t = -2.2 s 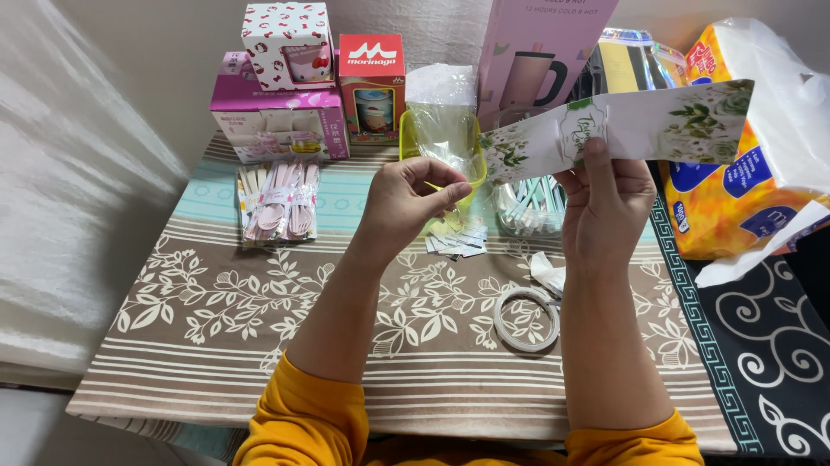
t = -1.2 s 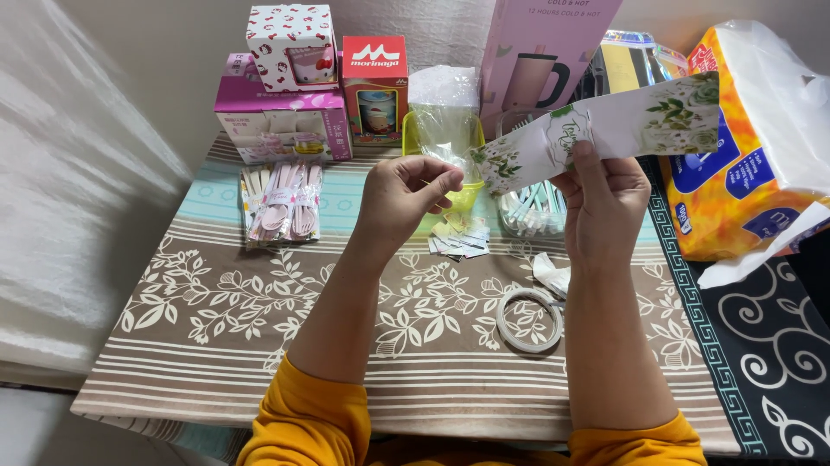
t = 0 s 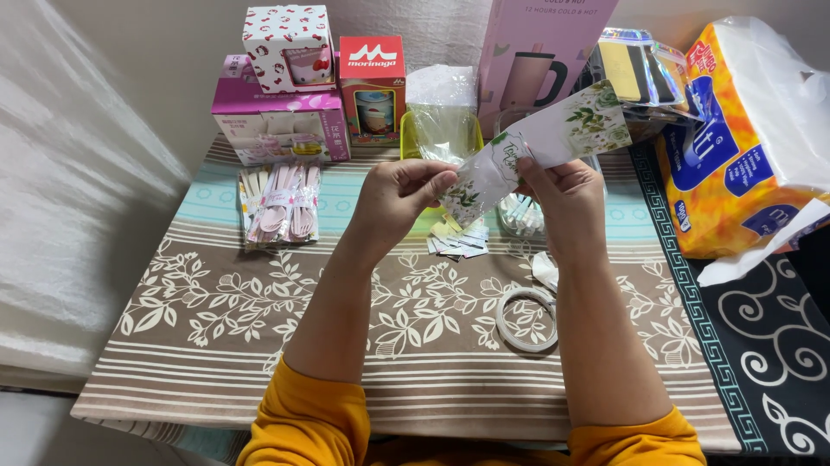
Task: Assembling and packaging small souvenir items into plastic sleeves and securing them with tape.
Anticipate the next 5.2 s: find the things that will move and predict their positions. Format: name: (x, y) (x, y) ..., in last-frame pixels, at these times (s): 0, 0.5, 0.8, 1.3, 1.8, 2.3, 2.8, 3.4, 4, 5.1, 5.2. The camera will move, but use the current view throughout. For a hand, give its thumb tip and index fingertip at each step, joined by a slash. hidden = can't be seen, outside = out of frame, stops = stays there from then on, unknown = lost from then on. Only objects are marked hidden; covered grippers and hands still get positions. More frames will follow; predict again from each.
floral thank-you card: (532, 151) (515, 161) (498, 176) (463, 201) (434, 227) (421, 224) (430, 211) (401, 300) stops
clear plastic sleeve: (438, 211) (439, 215) (435, 216) (435, 222) (430, 229) (430, 219) (444, 206) (417, 296) stops
left hand: (454, 177)/(457, 171) (458, 178)/(463, 172) (457, 179)/(457, 170) (462, 178)/(462, 169) (467, 179)/(469, 170) (443, 192)/(438, 157) (431, 237)/(428, 181) (408, 325)/(402, 277) (382, 273)/(371, 245) (386, 274)/(380, 250) (386, 274)/(380, 250)
right hand: (524, 161)/(525, 156) (507, 169)/(507, 166) (499, 180)/(502, 182) (512, 161)/(521, 146) (475, 217)/(469, 193) (496, 192)/(486, 185) (525, 191)/(514, 182) (508, 262)/(508, 254) (540, 174)/(551, 179) (553, 176)/(557, 176) (550, 176)/(555, 179)

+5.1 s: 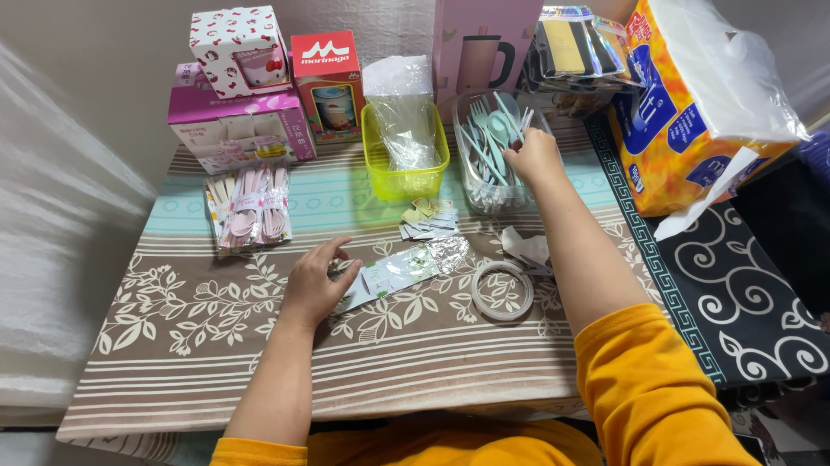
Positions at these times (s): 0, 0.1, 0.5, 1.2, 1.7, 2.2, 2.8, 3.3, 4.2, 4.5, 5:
mint green spoon: (506, 137) (507, 138) (525, 116) (489, 134) (494, 123) (474, 141) (537, 132) (487, 285) (483, 260) stops
mint green fork: (489, 136) (489, 136) hidden hidden hidden hidden (539, 107) (481, 277) (471, 277) stops
mint green chopsticks: (511, 122) (509, 121) (507, 113) (487, 123) (494, 110) (471, 133) (521, 149) (494, 303) (495, 313) stops
crumpled white tissue: (524, 246) (524, 246) (524, 246) (524, 246) (524, 246) (524, 246) (524, 246) (524, 246) (523, 243) (523, 242) (541, 221)
roll of white tape: (501, 291) (501, 291) (501, 291) (501, 291) (501, 291) (501, 291) (501, 291) (513, 284) (526, 287) stops
left hand: (361, 263)/(352, 241) (361, 263)/(352, 241) (361, 265)/(352, 241) (360, 264)/(352, 242) (360, 265)/(352, 243) (360, 264)/(352, 242) (390, 300)/(371, 253) (375, 295)/(362, 255) (369, 293)/(360, 261) (371, 291)/(362, 261) (421, 297)/(426, 271)
right hand: (512, 153)/(516, 153) (510, 153)/(515, 156) (515, 137)/(527, 131) (494, 157)/(507, 152) (496, 147)/(505, 137) (481, 167)/(491, 163) (520, 149)/(509, 152) (480, 296)/(479, 302) (509, 250)/(507, 225) (537, 247)/(540, 237) (545, 218)/(547, 215)

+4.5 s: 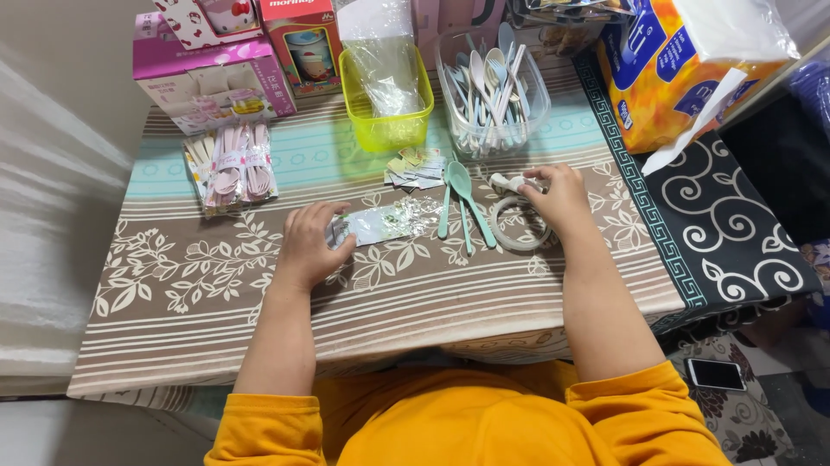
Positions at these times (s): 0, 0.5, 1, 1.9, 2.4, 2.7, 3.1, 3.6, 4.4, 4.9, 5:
mint green spoon: (469, 201) (469, 201) (471, 197) (477, 188) (484, 185) (485, 186) (476, 182) (488, 179) (514, 167) (490, 152) (483, 151)
crumpled white tissue: (510, 183) (527, 158) (521, 153) (498, 159) (503, 159) (509, 157) (494, 159) (508, 163) (514, 155) (469, 179) (470, 180)
left hand: (359, 238)/(348, 209) (410, 240)/(413, 214) (481, 214)/(463, 221) (468, 200)/(472, 196) (476, 205)/(478, 197) (476, 206)/(479, 199) (469, 203)/(470, 195) (470, 201)/(480, 197) (471, 195)/(475, 207) (469, 193)/(466, 201) (463, 186)/(455, 171)
right hand: (524, 187)/(527, 177) (531, 155)/(533, 153) (530, 147)/(528, 150) (499, 164)/(503, 167) (496, 168)/(500, 167) (503, 167)/(508, 165) (485, 176)/(488, 174) (516, 160)/(511, 150) (524, 149)/(525, 158) (476, 179)/(475, 185) (476, 179)/(473, 190)

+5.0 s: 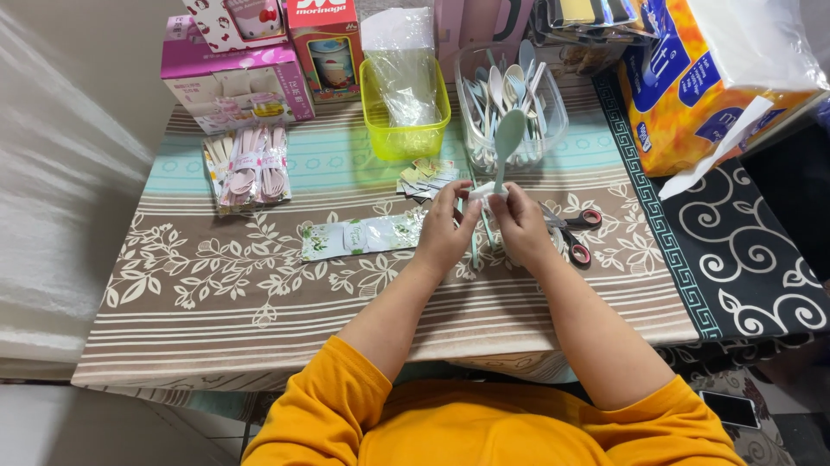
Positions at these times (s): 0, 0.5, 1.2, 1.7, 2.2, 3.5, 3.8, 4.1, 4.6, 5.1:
mint green spoon: (501, 166) (437, 181) (448, 183) (465, 193) (506, 196) (502, 203) (507, 202) (509, 200) (510, 199) (500, 203)
crumpled white tissue: (485, 194) (480, 206) (525, 181) (517, 185) (509, 190) stops
left hand: (478, 200)/(470, 184) (438, 180)/(452, 183) (454, 185)/(454, 185) (476, 202)/(480, 201) (403, 259)/(393, 216) (436, 264)/(417, 208) (430, 258)/(415, 224) (429, 249)/(418, 220) (433, 254)/(419, 214) (422, 239)/(419, 225)
right hand: (492, 194)/(487, 204) (475, 206)/(479, 220) (530, 170)/(533, 164) (522, 183)/(508, 179) (544, 171)/(533, 175) (548, 173)/(533, 182) (552, 172)/(537, 182) (554, 172)/(538, 183) (562, 173)/(543, 180) (549, 174)/(531, 182)

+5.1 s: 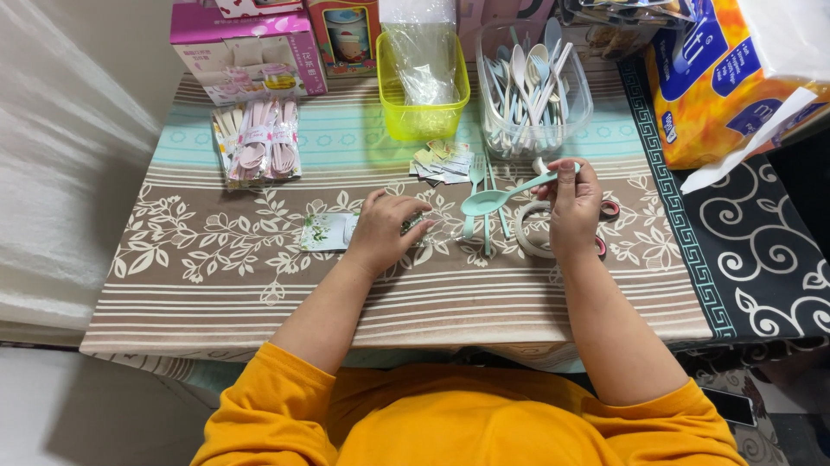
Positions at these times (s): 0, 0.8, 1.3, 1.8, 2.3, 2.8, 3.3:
floral thank-you card: (363, 229) (359, 227) (357, 232) (356, 233) (366, 228) (372, 224) (388, 224)
clear plastic sleeve: (379, 227) (375, 225) (372, 228) (371, 228) (382, 225) (387, 221) (400, 219)
mint green spoon: (517, 189) (514, 191) (495, 198) (482, 192) (459, 206) stops
left hand: (434, 223)/(432, 209) (423, 209)/(422, 204) (421, 203)/(420, 199) (420, 202)/(418, 199) (398, 229)/(392, 188) (376, 243)/(369, 205) (402, 244)/(397, 198)
right hand: (572, 161)/(552, 169) (573, 163)/(553, 171) (539, 171)/(523, 179) (530, 173)/(514, 175) (495, 194)/(491, 196) (501, 193)/(496, 193) (507, 188)/(502, 197)

